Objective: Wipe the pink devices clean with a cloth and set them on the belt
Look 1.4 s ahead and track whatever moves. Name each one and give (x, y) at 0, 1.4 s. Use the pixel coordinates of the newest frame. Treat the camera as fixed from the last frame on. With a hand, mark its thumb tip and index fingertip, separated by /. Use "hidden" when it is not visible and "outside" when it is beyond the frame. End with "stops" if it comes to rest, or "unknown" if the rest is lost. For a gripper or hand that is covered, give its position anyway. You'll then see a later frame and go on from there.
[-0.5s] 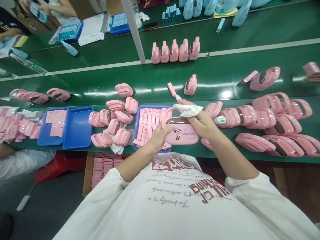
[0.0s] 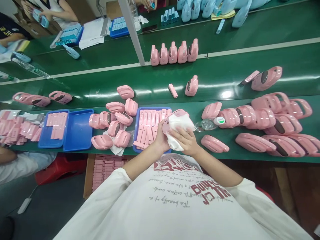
pink handled device with dark panel: (176, 125) (185, 118)
white cloth: (179, 129) (196, 117)
right hand: (175, 142)/(167, 135) (195, 116)/(194, 114)

